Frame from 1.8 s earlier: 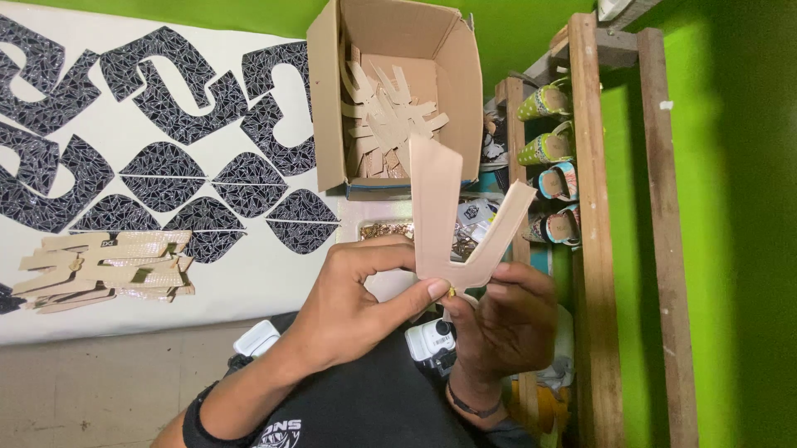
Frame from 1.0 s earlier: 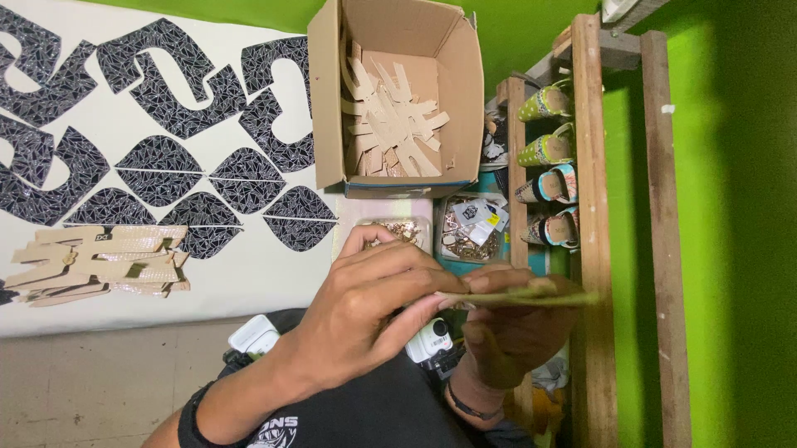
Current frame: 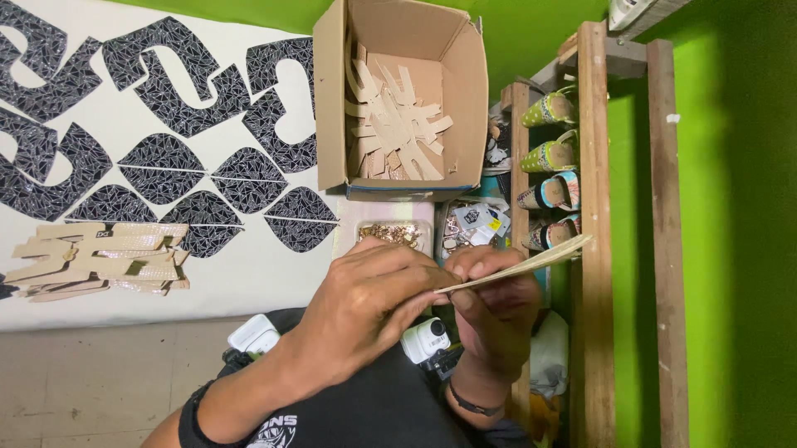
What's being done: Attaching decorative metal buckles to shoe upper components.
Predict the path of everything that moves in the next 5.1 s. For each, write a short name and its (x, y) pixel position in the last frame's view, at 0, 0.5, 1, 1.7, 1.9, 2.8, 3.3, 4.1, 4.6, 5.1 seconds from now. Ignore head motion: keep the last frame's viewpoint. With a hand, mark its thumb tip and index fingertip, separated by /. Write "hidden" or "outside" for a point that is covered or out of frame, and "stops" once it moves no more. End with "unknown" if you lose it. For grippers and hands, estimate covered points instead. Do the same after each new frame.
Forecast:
beige H-shaped shoe upper: (456, 287) (447, 282) (377, 244) (194, 289) (141, 295) (109, 240) (109, 240) (101, 251) stops
gold metal buckle: hidden hidden (358, 229) (100, 287) (4, 303) outside hidden hidden hidden hidden
left hand: (439, 299)/(450, 282) (423, 288)/(433, 276) (337, 253)/(344, 242) (57, 314)/(52, 231) outside outside outside (312, 226)/(307, 221) (414, 151)/(413, 147) (413, 150)/(404, 149)
right hand: (456, 294)/(479, 273) (442, 286)/(470, 248) (421, 256)/(399, 223) (146, 292)/(134, 260) (56, 286)/(47, 272) (20, 257)/(16, 228) (63, 296)/(66, 275) (371, 243)/(377, 226) (412, 173)/(411, 175) (392, 178)/(392, 176)

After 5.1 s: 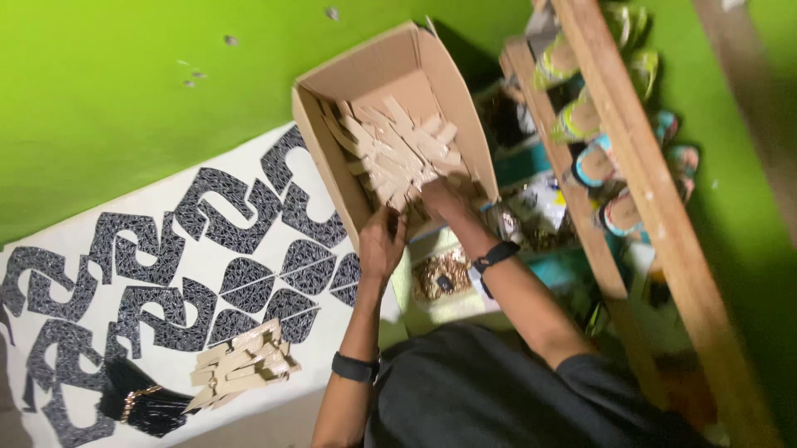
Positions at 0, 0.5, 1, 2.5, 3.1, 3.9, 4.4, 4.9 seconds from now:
beige H-shaped shoe upper: hidden hidden (384, 205) (357, 324) (363, 310) (362, 322) stops
left hand: (401, 213)/(394, 214) (391, 252)/(386, 247) (365, 263)/(372, 247) (363, 339)/(354, 317) (369, 329)/(362, 310) (367, 340)/(362, 320) stops
right hand: (431, 199)/(431, 196) (430, 222)/(434, 211) (427, 252)/(414, 228) (452, 290)/(447, 281) (451, 290)/(445, 278) (437, 300)/(425, 294) (440, 294)/(434, 284) (434, 300)/(432, 296)

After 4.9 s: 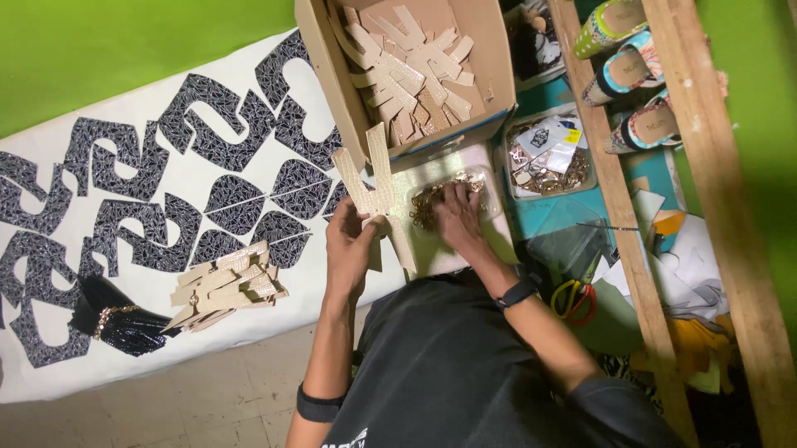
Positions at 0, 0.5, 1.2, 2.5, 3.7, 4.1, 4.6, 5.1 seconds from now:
right hand: (442, 214)/(439, 211) (453, 205)/(451, 195) (459, 204)/(449, 189) (457, 203)/(446, 198) (468, 204)/(465, 192) (459, 223)/(456, 207) (461, 224)/(454, 200) (464, 213)/(465, 194)

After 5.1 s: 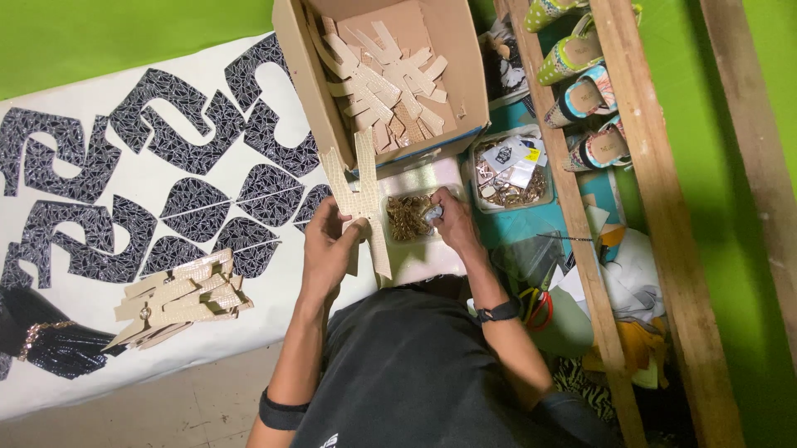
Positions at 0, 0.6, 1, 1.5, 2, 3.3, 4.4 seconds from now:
beige H-shaped shoe upper: (359, 205) (362, 205) (363, 204) (362, 206) (370, 203) (401, 309) (418, 353)
gold metal buckle: hidden hidden hidden hidden (440, 200) (441, 316) (445, 355)
left hand: (361, 222)/(358, 206) (365, 223)/(361, 206) (366, 223)/(362, 203) (365, 224)/(361, 206) (372, 222)/(365, 196) (384, 361)/(353, 312) (378, 397)/(367, 384)
right hand: (434, 220)/(436, 202) (432, 222)/(440, 209) (435, 223)/(434, 201) (429, 209)/(425, 199) (432, 208)/(436, 195) (437, 336)/(468, 305) (434, 366)/(479, 351)

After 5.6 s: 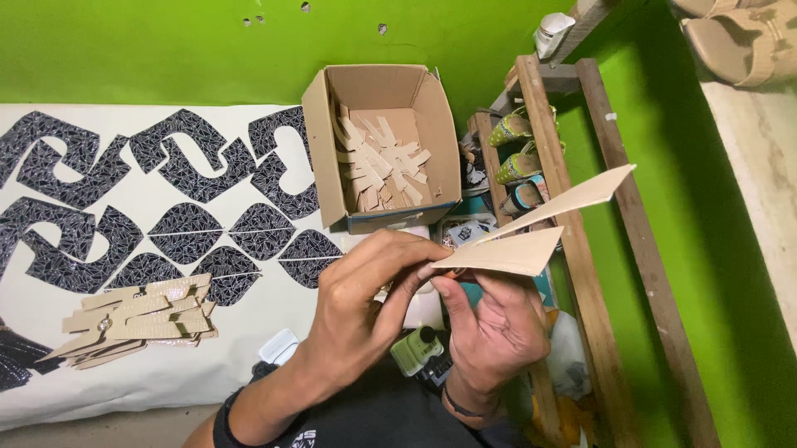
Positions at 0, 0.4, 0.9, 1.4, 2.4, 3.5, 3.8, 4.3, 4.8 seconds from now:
beige H-shaped shoe upper: (458, 258) (463, 260) (467, 265) (464, 263) (461, 273) (451, 254) (446, 251) (457, 287) (462, 302)
gold metal buckle: (453, 273) (455, 274) (458, 276) (460, 278) hidden (451, 256) (454, 264) (461, 282) (465, 296)
left hand: (427, 269)/(437, 247) (424, 270)/(443, 249) (420, 276)/(444, 252) (428, 269)/(444, 252) (438, 295)/(448, 261) (438, 282)/(434, 235) (429, 267)/(428, 240) (430, 299)/(434, 278) (434, 312)/(440, 294)
right hand: (442, 282)/(472, 261) (453, 275)/(525, 253) (451, 274)/(484, 259) (453, 279)/(482, 260) (465, 297)/(485, 281) (449, 261)/(469, 256) (478, 268)/(496, 239) (459, 302)/(454, 269) (451, 315)/(457, 291)

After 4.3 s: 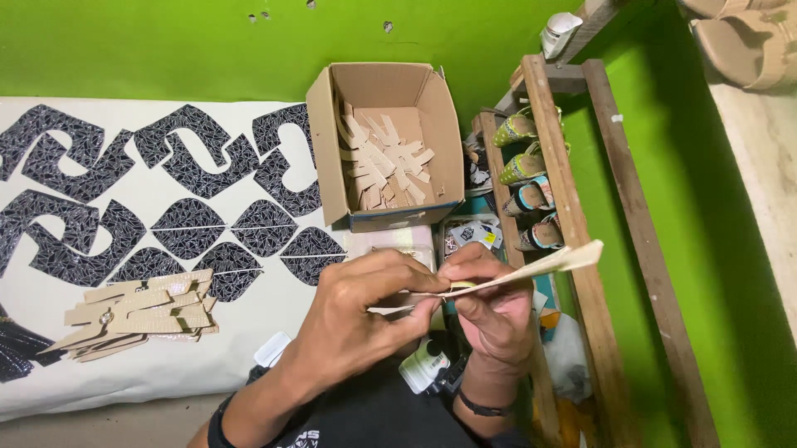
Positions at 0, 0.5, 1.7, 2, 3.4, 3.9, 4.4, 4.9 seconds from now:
beige H-shaped shoe upper: (458, 290) (463, 305) (465, 299) (462, 294) (200, 279) outside (13, 318) (41, 306)
gold metal buckle: (462, 285) (466, 299) (469, 294) (465, 288) (208, 283) (21, 333) (29, 312) (39, 302)
left hand: (430, 303)/(435, 281) (435, 316)/(441, 298) (445, 320)/(440, 302) (443, 313)/(439, 295) (119, 299)/(88, 254) outside outside outside
right hand: (460, 305)/(455, 271) (452, 318)/(458, 293) (464, 310)/(462, 288) (460, 305)/(459, 285) (235, 288)/(224, 259) (31, 332)/(31, 315) (48, 306)/(44, 294) (89, 329)/(80, 312)

